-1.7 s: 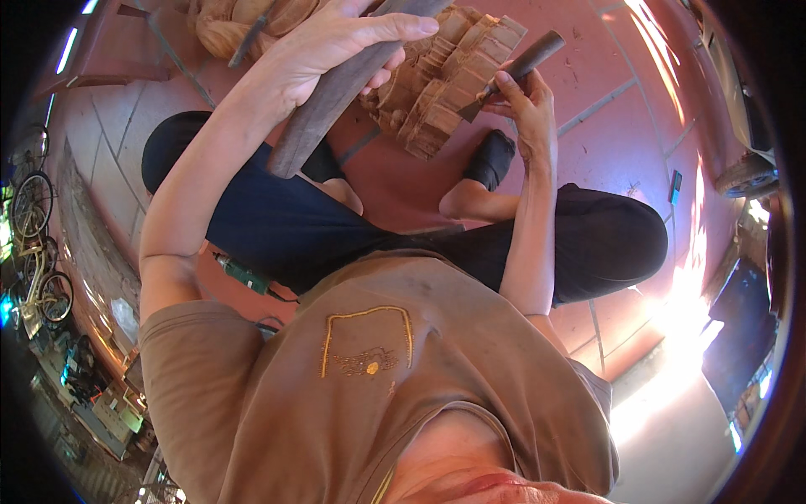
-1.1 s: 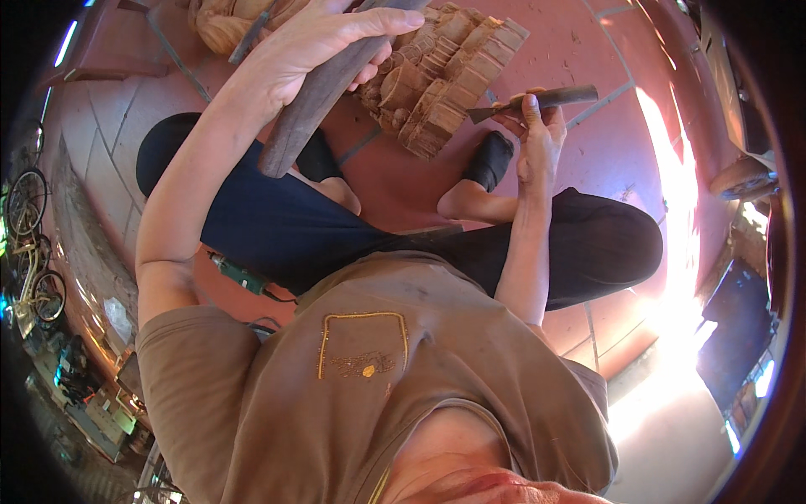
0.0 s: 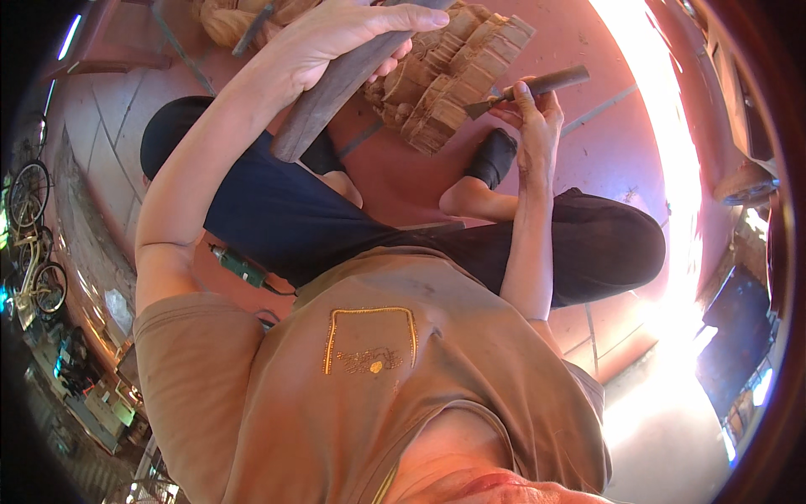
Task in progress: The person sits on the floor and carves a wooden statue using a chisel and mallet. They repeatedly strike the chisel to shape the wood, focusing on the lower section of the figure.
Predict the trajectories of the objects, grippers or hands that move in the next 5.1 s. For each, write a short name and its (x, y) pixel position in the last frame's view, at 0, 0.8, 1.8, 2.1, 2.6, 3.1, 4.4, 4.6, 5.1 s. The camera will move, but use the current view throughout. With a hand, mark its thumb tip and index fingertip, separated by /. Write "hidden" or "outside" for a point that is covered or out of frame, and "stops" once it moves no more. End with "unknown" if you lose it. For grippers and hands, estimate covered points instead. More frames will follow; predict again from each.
long wooden mallet: (353, 63) (340, 64) (304, 52) (209, 24) (142, 102) (291, 97) (321, 110) (318, 109) (317, 105)
wooden-handled flat chisel: (529, 89) (535, 95) (517, 89) (565, 85) (678, 115) (622, 57) outside outside outside
left hand: (449, 18)/(433, 7) (430, 16)/(413, 11) outside outside (140, 67)/(151, 51) (316, 98)/(302, 98) (344, 112)/(332, 112) stops
right hand: (517, 81)/(517, 81) (522, 88)/(525, 85) (493, 98)/(500, 91) (539, 77)/(542, 63) (683, 103)/(669, 56) (625, 43)/(615, 20) outside outside outside

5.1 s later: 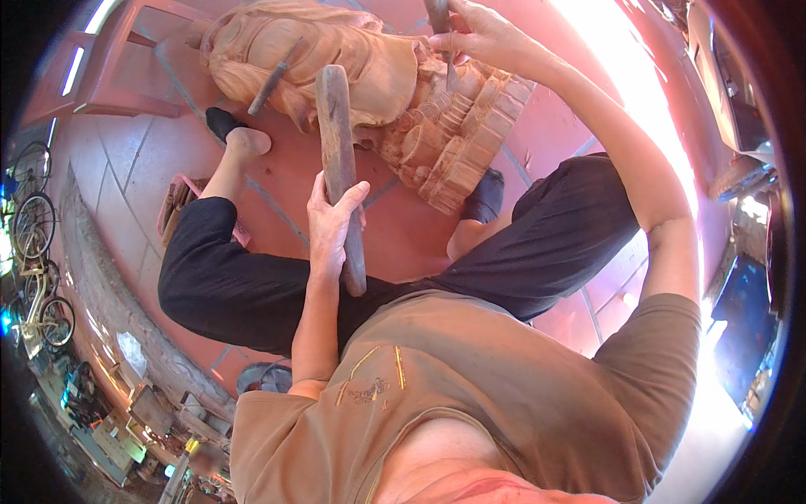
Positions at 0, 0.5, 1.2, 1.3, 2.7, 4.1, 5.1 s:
long wooden mallet: (339, 170) (352, 168) (357, 171) (353, 169) (369, 61) (415, 47) outside
wooden-handled flat chisel: (442, 28) (460, 39) (470, 49) (468, 47) (469, 47) (513, 44) (498, 53)
left hand: (366, 181)/(351, 176) (379, 181)/(363, 174) (384, 189)/(366, 173) (382, 189)/(363, 173) (411, 85)/(378, 18) (475, 65)/outside (496, 43)/outside
right hand: (429, 41)/(435, 23) (446, 53)/(456, 26) (455, 59)/(463, 42) (455, 60)/(463, 43) (461, 71)/(468, 59) (501, 59)/(506, 47) (490, 71)/(491, 52)

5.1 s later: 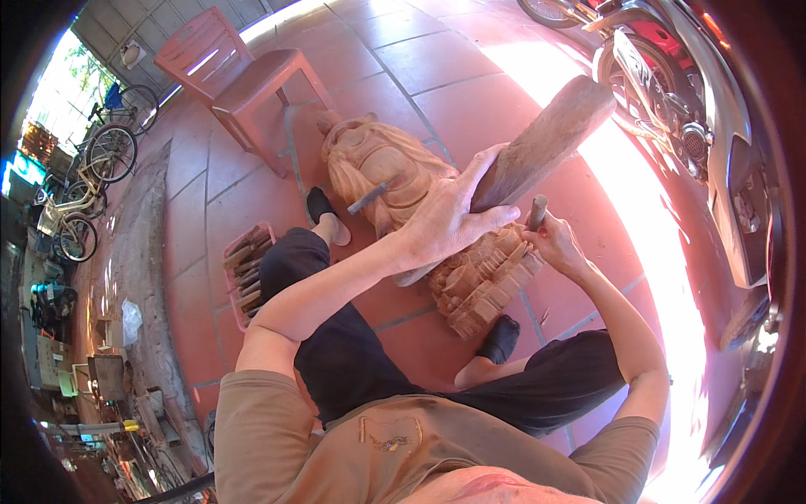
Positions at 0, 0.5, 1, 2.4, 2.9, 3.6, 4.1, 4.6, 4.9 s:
long wooden mallet: (506, 179) (501, 181) (498, 219) (481, 216) (467, 205) (467, 220) (486, 201) (495, 197) (503, 205)
left hand: (515, 213)/(502, 148) (510, 217)/(491, 152) (503, 237)/(493, 182) (504, 236)/(487, 184) (500, 213)/(491, 158) (487, 241)/(477, 185) (515, 223)/(502, 168) (515, 219)/(511, 166) (509, 230)/(506, 183)
right hand: (525, 235)/(529, 220) (523, 234)/(527, 219) (521, 236)/(523, 218) (521, 235)/(524, 221) (517, 241)/(522, 230) (520, 235)/(524, 224) (529, 225)/(533, 218) (525, 225)/(531, 217) (541, 225)/(537, 218)

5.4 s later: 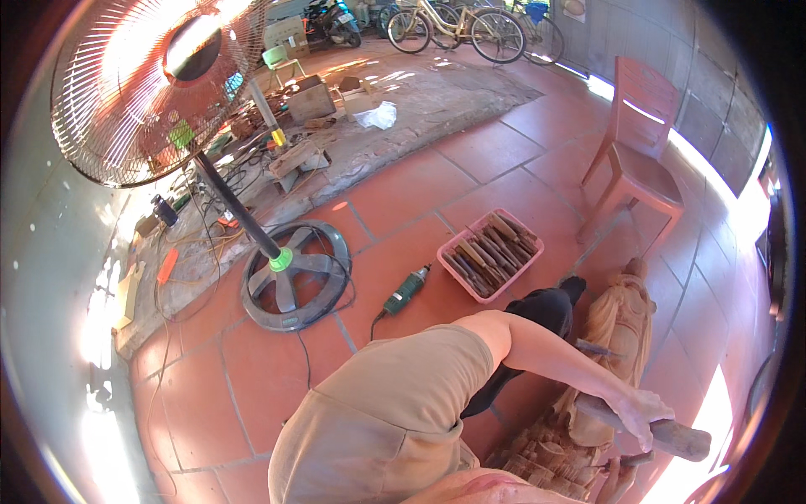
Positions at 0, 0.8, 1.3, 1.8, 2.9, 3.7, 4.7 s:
long wooden mallet: (649, 428) (642, 409) (622, 416) (618, 425) (615, 439) (602, 454) (616, 373)
wooden-handled flat chisel: (627, 464) (619, 482) (600, 490) (596, 487) (597, 486) (584, 484) (589, 485)
left hand: (636, 451)/(662, 423) (643, 435)/(651, 423) (630, 443)/(634, 425) (621, 450)/(636, 430) (606, 460)/(640, 439) (593, 469)/(627, 447) (661, 393)/(665, 376)
right hand: (612, 462)/(615, 462) (606, 478)/(606, 480) (589, 486)/(595, 484) (583, 485)/(589, 481) (583, 485)/(592, 481) (576, 483)/(585, 478) (575, 485)/(582, 483)

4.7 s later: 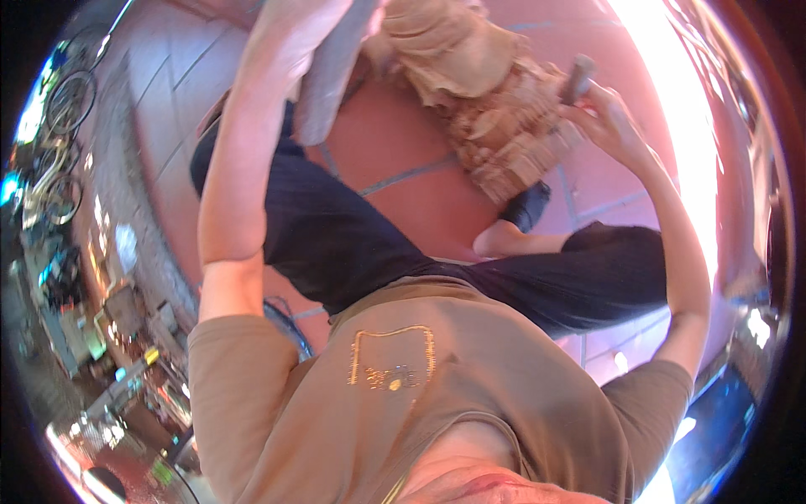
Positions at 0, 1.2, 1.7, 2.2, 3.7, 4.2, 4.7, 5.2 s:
long wooden mallet: (343, 38) (484, 54) (483, 44) (498, 63) (492, 64) (490, 66) (469, 107) (454, 112)
wooden-handled flat chisel: (572, 91) (570, 87) (577, 82) (571, 86) (570, 88) (562, 98) (555, 100) (548, 106)
left hand: outside (527, 85)/(503, 31) (551, 65)/outside (537, 97)/(514, 49) (536, 101)/(509, 49) (533, 102)/(501, 37) (499, 138)/(468, 84) (484, 152)/(455, 109)
right hand: (562, 109)/(564, 97) (560, 106)/(562, 95) (565, 102)/(565, 89) (562, 104)/(562, 90) (561, 107)/(559, 93) (552, 119)/(558, 104) (548, 121)/(557, 107) (543, 127)/(550, 113)

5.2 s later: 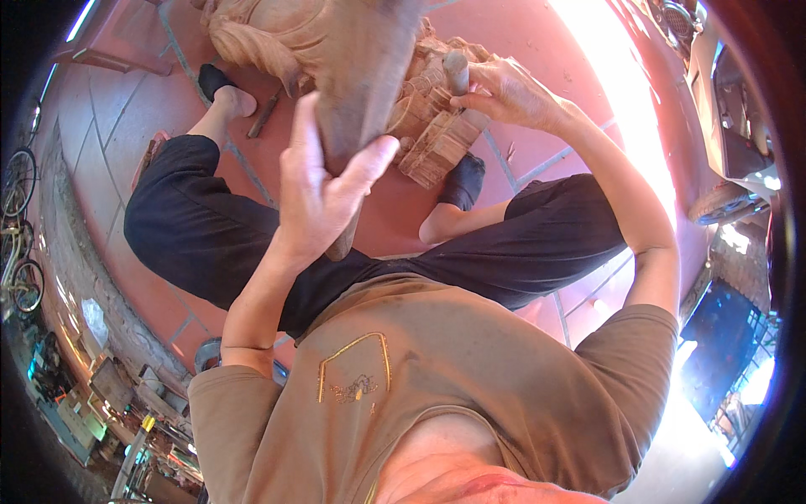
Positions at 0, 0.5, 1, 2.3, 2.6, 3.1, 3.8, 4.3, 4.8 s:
long wooden mallet: (355, 111) (338, 105) (358, 104) (357, 112) (358, 108) (332, 107) (366, 115) (331, 118) (341, 128)
wooden-handled flat chisel: (458, 81) (469, 67) (462, 56) (453, 61) (452, 60) (439, 65) (436, 75) (429, 85) (419, 91)
left hand: (392, 143)/(357, 108) (372, 124)/(346, 96) (383, 135)/(363, 111) (381, 140)/(358, 112) (386, 138)/(360, 108) (367, 125)/(343, 107) (382, 145)/(358, 127) (364, 144)/(341, 130) (361, 152)/(344, 147)
right hand: (456, 102)/(462, 87) (466, 87)/(472, 74) (457, 78)/(462, 65) (451, 83)/(454, 67) (450, 81)/(449, 63) (444, 87)/(444, 68) (444, 93)/(444, 76) (439, 104)/(435, 85) (433, 109)/(434, 89)

